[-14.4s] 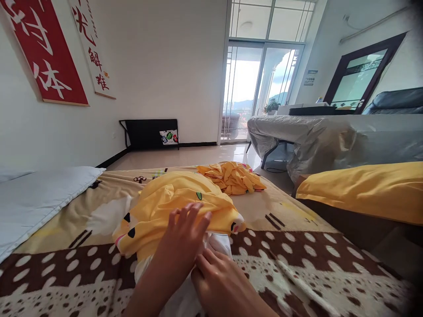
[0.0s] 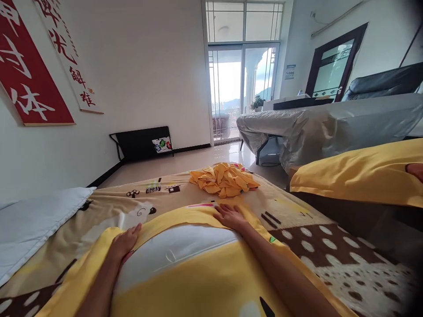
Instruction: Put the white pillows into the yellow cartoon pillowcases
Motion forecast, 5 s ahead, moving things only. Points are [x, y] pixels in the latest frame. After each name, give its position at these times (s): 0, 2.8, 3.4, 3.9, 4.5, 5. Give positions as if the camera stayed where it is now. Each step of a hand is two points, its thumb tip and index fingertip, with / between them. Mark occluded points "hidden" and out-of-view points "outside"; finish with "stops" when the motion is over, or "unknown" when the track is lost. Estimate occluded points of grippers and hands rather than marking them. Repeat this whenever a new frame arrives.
yellow cartoon pillowcase: [195, 277] [196, 231] [195, 227] [199, 230] [197, 228] [197, 226]
white pillow: [175, 249] hidden [169, 265] [166, 268] [170, 269] [170, 267]
right hand: [212, 215]/[212, 208] [245, 211]/[232, 199] [247, 204]/[239, 199] [247, 212]/[238, 205] [249, 207]/[240, 202] [244, 208]/[236, 202]

